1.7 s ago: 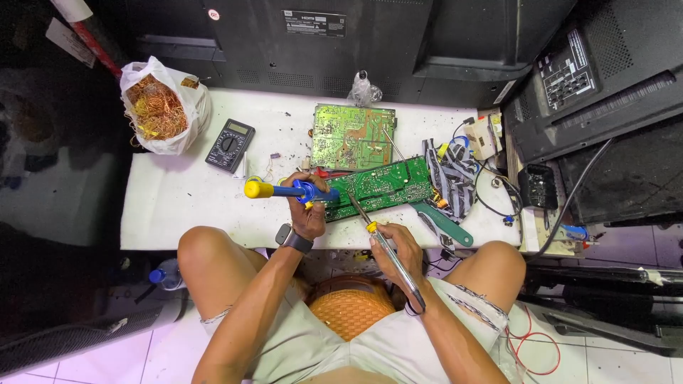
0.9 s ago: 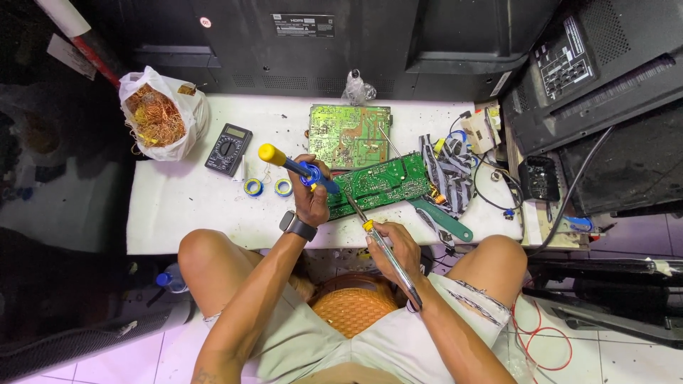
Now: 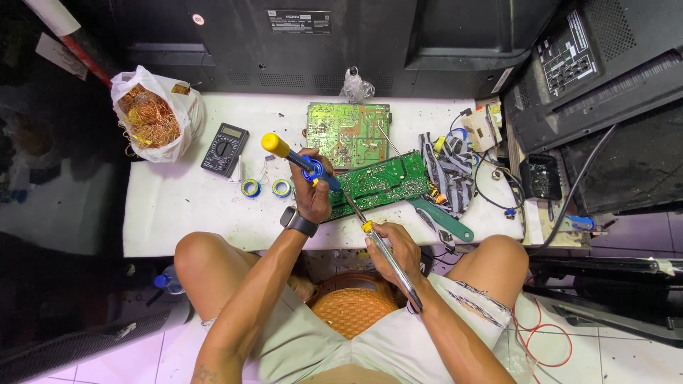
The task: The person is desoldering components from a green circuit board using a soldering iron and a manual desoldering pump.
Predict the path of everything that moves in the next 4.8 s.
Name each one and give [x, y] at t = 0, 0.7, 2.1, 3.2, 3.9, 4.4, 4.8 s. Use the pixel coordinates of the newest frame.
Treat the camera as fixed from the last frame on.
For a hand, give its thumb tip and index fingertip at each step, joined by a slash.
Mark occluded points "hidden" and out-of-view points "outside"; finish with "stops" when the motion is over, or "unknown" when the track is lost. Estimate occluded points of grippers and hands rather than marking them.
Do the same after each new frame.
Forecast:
blue and yellow desoldering pump: [309, 166] [320, 168] [265, 165] stops
soldering iron with yellow collar: [380, 244] [380, 244] [397, 244] [401, 244] [395, 237] [394, 230] [399, 213]
long dark green circuit board: [369, 186] [369, 186] [369, 186] [381, 219] [379, 216] [374, 209] [371, 195]
left hand: [323, 180]/[316, 150] [333, 183]/[329, 156] [306, 172]/[295, 152] [333, 243]/[349, 218] [342, 216]/[344, 215] [342, 216]/[341, 209] [333, 198]/[333, 184]
right hand: [369, 242]/[374, 228] [369, 241]/[374, 229] [386, 240]/[394, 225] [388, 237]/[394, 225] [383, 233]/[389, 219] [383, 226]/[388, 211] [387, 210]/[392, 196]

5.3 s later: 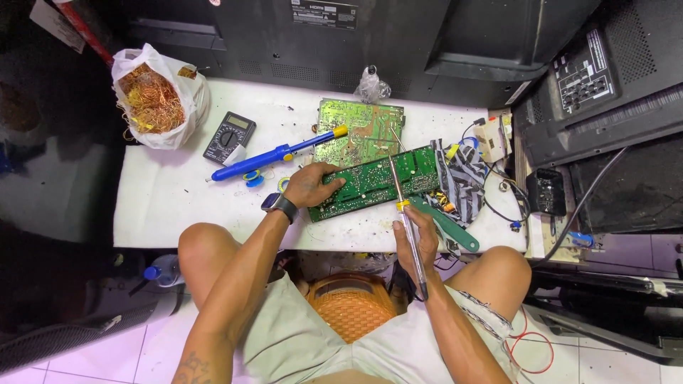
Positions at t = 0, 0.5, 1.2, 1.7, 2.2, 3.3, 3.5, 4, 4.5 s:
blue and yellow desoldering pump: [275, 155] [275, 155] [275, 155] [276, 155] [281, 163] [356, 308] [361, 313] [379, 293] [289, 168]
soldering iron with yellow collar: [408, 226] [409, 230] [414, 239] [425, 233] [432, 231] [445, 288] [428, 289] [426, 271] [403, 236]
long dark green circuit board: [372, 182] [373, 186] [373, 196] stops
left hand: [344, 179]/[342, 169] [346, 181]/[342, 169] [336, 179]/[345, 175] [289, 161]/[284, 138] [293, 169]/[294, 149] [377, 355]/[359, 292] [394, 362]/[370, 302] [406, 337]/[406, 271] [307, 170]/[304, 168]
right hand: [396, 223]/[405, 210] [398, 228]/[407, 214] [403, 237]/[412, 223] [415, 228]/[424, 215] [424, 228]/[434, 212] [446, 291]/[441, 268] [428, 294]/[420, 268] [419, 271]/[416, 246] [391, 230]/[394, 214]

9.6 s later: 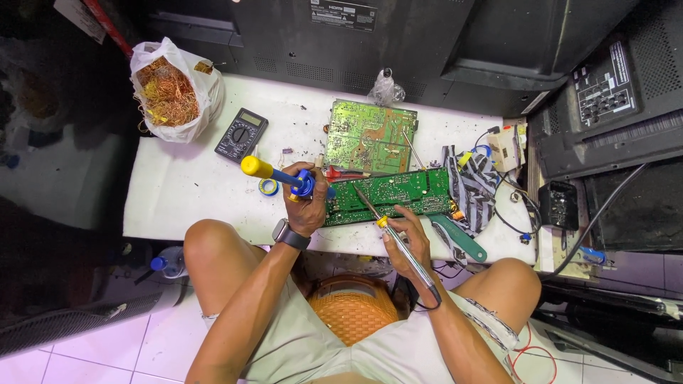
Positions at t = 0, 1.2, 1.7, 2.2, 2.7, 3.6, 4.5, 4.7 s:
blue and yellow desoldering pump: [299, 182] [303, 184] [301, 182] [300, 181] [302, 183] [300, 186] [308, 240] [302, 237]
left hand: [322, 178]/[311, 166] [326, 178]/[313, 166] [328, 180]/[318, 167] [326, 179]/[316, 167] [327, 180]/[317, 167] [324, 179]/[313, 168] [318, 248]/[322, 234] [314, 245]/[315, 234]

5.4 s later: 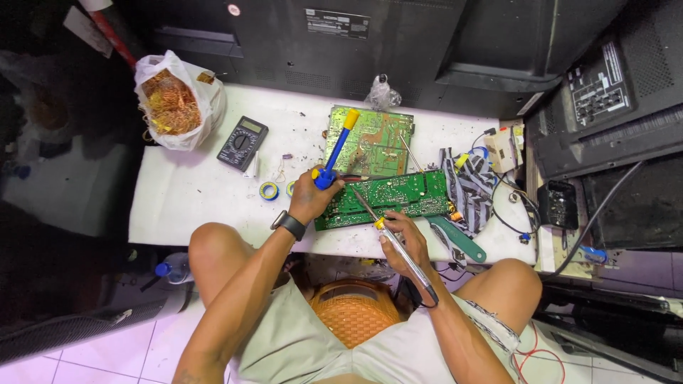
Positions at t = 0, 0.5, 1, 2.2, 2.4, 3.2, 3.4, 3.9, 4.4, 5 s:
blue and yellow desoldering pump: [324, 176] [324, 173] [325, 173] [322, 172] [295, 161] [299, 170] [309, 173] [319, 181] stops
left hand: [342, 184]/[335, 180] [341, 179]/[332, 176] [341, 178]/[332, 175] [338, 177]/[330, 175] [312, 165]/[306, 161] [318, 172]/[310, 168] [326, 182]/[318, 175] [333, 194]/[324, 182] stops

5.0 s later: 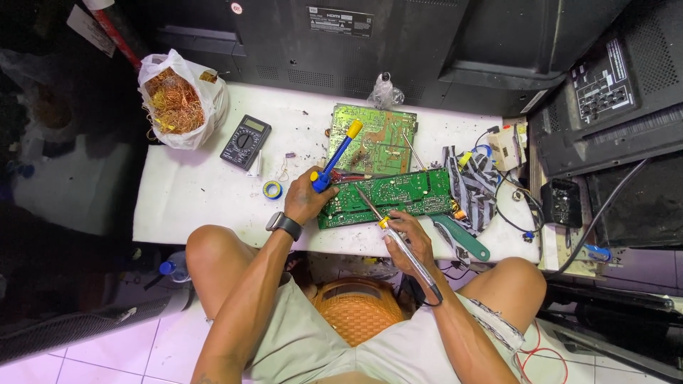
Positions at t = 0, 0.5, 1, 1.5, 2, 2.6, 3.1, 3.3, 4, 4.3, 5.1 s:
blue and yellow desoldering pump: [322, 179] [323, 179] [323, 179] [323, 178] [317, 171] [286, 137] [277, 153] [246, 155] [312, 166] stops
left hand: [336, 193]/[327, 180] [337, 192]/[327, 181] [336, 192]/[326, 180] [337, 192]/[327, 180] [324, 185]/[321, 169] [282, 148]/[297, 142] [289, 158]/[290, 157] [258, 150]/[263, 150] [322, 175]/[309, 150] [320, 179]/[308, 152] [320, 181]/[308, 153]

